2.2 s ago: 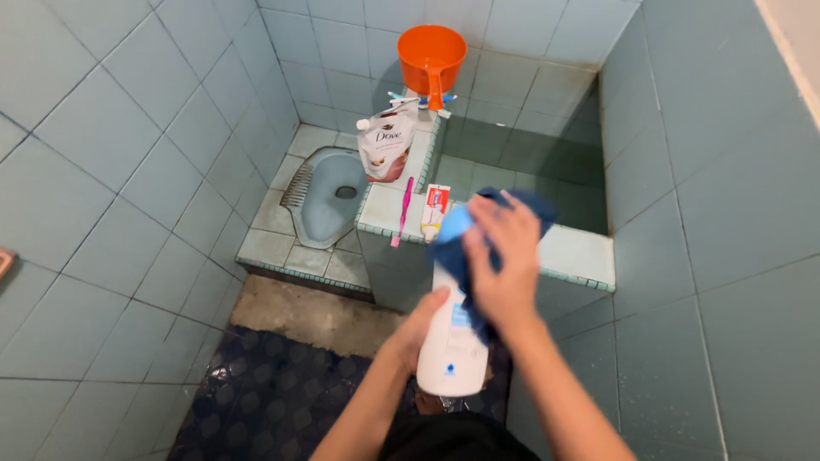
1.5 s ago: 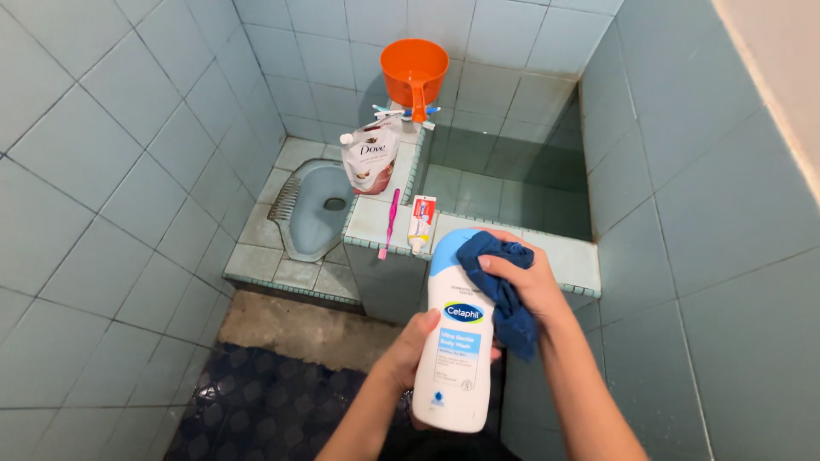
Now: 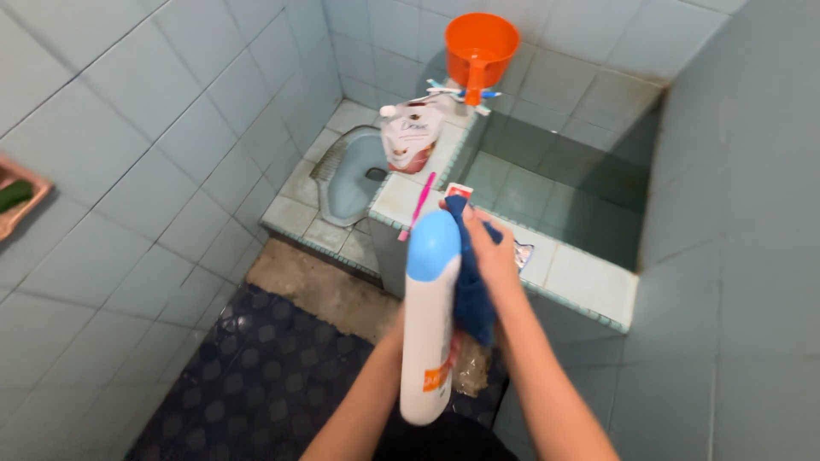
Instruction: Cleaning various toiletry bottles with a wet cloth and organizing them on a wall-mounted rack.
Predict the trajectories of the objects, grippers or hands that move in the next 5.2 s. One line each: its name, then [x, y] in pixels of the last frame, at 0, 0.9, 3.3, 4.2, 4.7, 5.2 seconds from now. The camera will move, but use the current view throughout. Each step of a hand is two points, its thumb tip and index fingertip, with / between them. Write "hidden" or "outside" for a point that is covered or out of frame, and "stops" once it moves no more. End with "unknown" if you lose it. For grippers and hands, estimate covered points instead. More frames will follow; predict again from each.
white Cetaphil bottle with blue cap: [430, 316] [153, 343] hidden hidden hidden hidden
dark blue cloth: [470, 275] [193, 400] hidden hidden hidden [58, 407]
left hand: [426, 272]/[449, 267] [74, 390]/[147, 356] unknown
right hand: [464, 219]/[455, 217] [155, 388]/[158, 331] unknown

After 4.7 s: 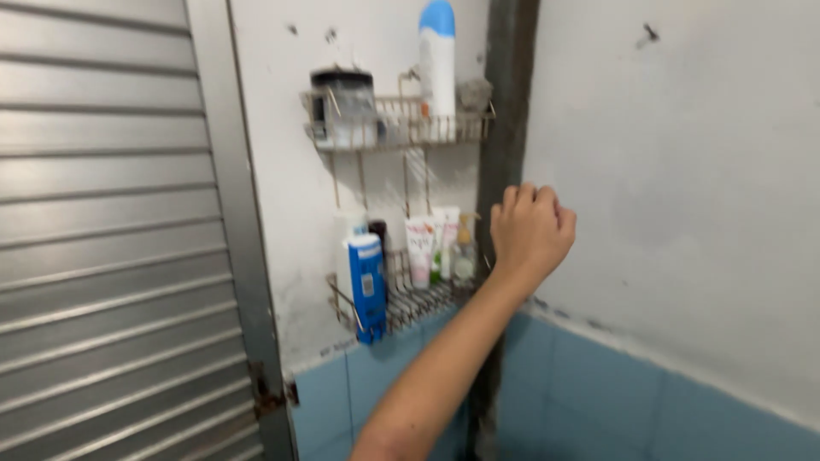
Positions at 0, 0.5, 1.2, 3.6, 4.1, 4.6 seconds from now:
left hand: [561, 211]/[552, 209] outside unknown

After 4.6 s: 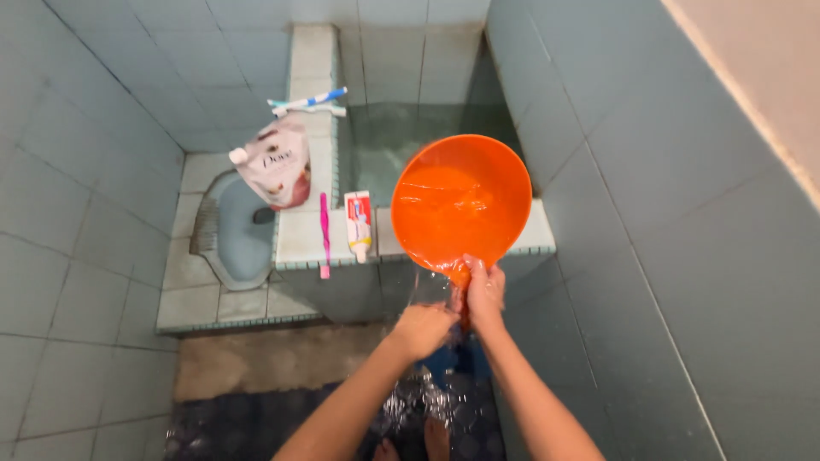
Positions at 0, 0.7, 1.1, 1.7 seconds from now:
dark blue cloth: [443, 359] [446, 346] [448, 340] [446, 338]
orange plastic water dipper: [461, 207] [469, 228] [513, 208] [513, 204]
left hand: [448, 337]/[448, 325] [461, 314]/[458, 305] [460, 308]/[446, 302] [417, 313]/[423, 316]
right hand: [472, 256]/[465, 259] [489, 266]/[480, 266] [535, 237]/[540, 244] [467, 348]/[463, 319]

